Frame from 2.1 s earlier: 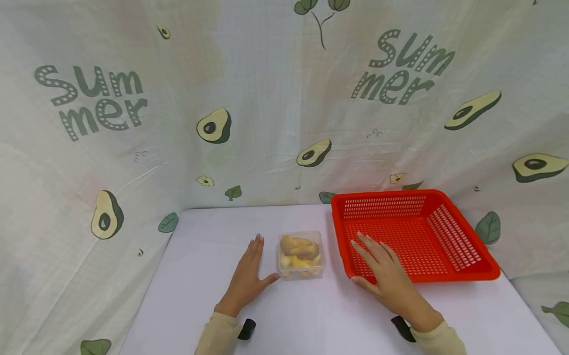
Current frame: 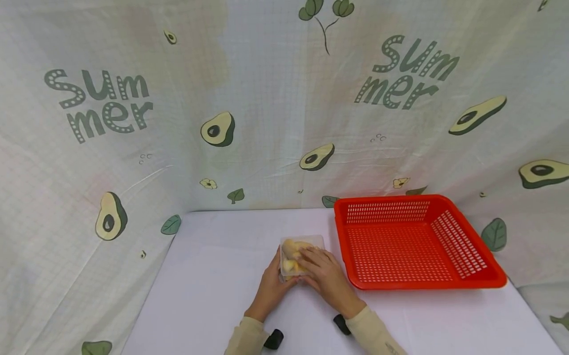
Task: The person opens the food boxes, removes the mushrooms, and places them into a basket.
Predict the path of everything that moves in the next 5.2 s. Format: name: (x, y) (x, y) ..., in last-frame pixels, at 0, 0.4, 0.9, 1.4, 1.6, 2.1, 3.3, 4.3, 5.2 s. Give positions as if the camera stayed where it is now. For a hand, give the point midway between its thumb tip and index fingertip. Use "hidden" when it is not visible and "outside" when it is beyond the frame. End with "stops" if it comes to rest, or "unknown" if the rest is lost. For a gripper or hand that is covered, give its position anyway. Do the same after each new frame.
right hand: (300, 274) (299, 272) (299, 272) (299, 272) (299, 273) (298, 271) (301, 250) (303, 233) (304, 228)

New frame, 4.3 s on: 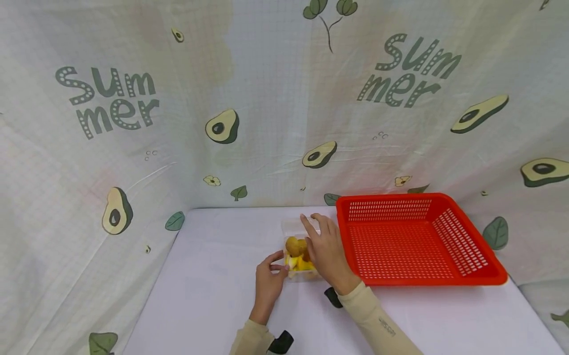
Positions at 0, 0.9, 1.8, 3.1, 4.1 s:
right hand: (305, 230) (306, 225) (307, 232) (300, 268) (301, 264)

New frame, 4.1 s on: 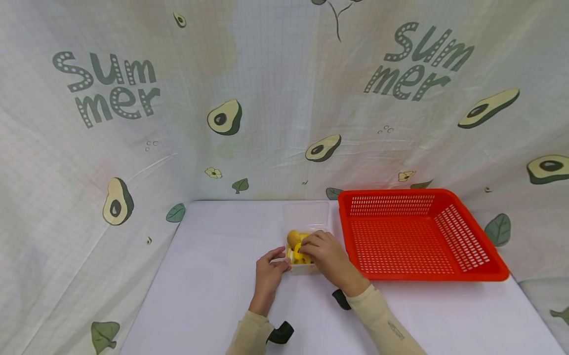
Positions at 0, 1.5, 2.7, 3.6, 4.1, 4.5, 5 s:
small yellow chanterelle mushroom: (300, 252) (376, 230) (389, 258) stops
brown-capped mushroom: hidden (314, 245) (314, 245) (311, 245) (312, 246) (318, 245) (326, 242)
right hand: (303, 258) (384, 232) (337, 252) (308, 247) (308, 249) (313, 245) (319, 245)

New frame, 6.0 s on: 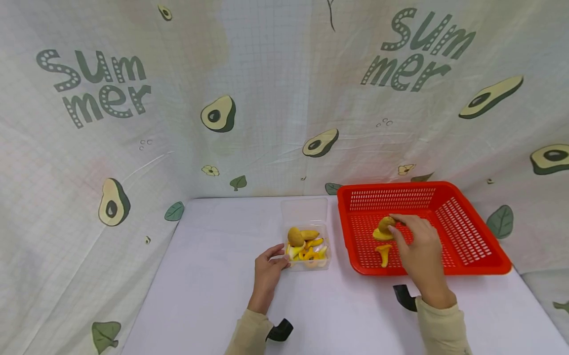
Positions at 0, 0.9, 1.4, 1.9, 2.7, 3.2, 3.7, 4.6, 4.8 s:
brown-capped mushroom: (386, 229) (412, 241) (441, 262) stops
curved yellow chanterelle mushroom: (315, 255) (315, 255) (315, 255) (315, 255) (312, 255) (310, 256) (311, 253) (311, 244) (315, 234)
right hand: (395, 225) (426, 231) (386, 236) (331, 245) (309, 258) (308, 259) (309, 256) (317, 246) (323, 242)

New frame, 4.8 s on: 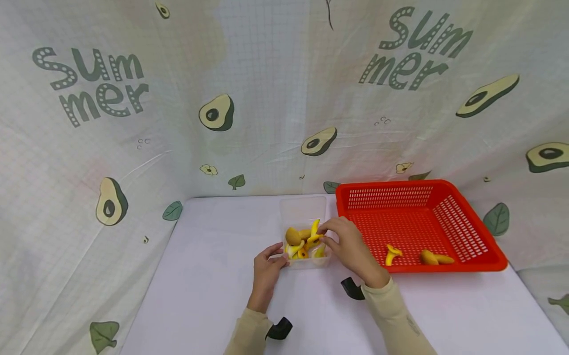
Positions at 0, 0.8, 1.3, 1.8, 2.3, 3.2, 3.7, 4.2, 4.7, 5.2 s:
curved yellow chanterelle mushroom: (314, 233) (358, 220) (384, 220) (377, 239) stops
right hand: (321, 241) (366, 232) (392, 231) (389, 232) (338, 243) (298, 242) (294, 241) (297, 245) (299, 247) (301, 251)

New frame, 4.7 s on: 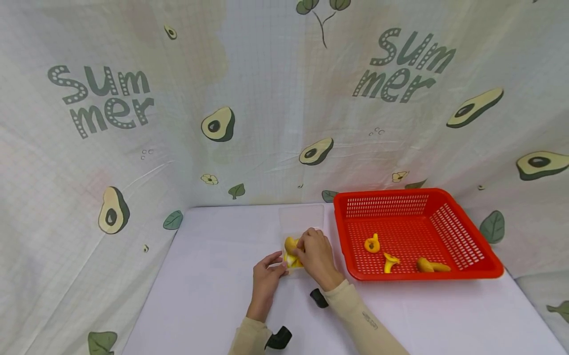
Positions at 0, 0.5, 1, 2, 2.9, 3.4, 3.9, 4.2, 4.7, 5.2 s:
brown-capped mushroom: (294, 246) (295, 249) (298, 253) (353, 232) (361, 249) stops
right hand: (298, 255) (300, 258) (303, 257) (358, 237) (318, 252) (298, 258) (290, 262) stops

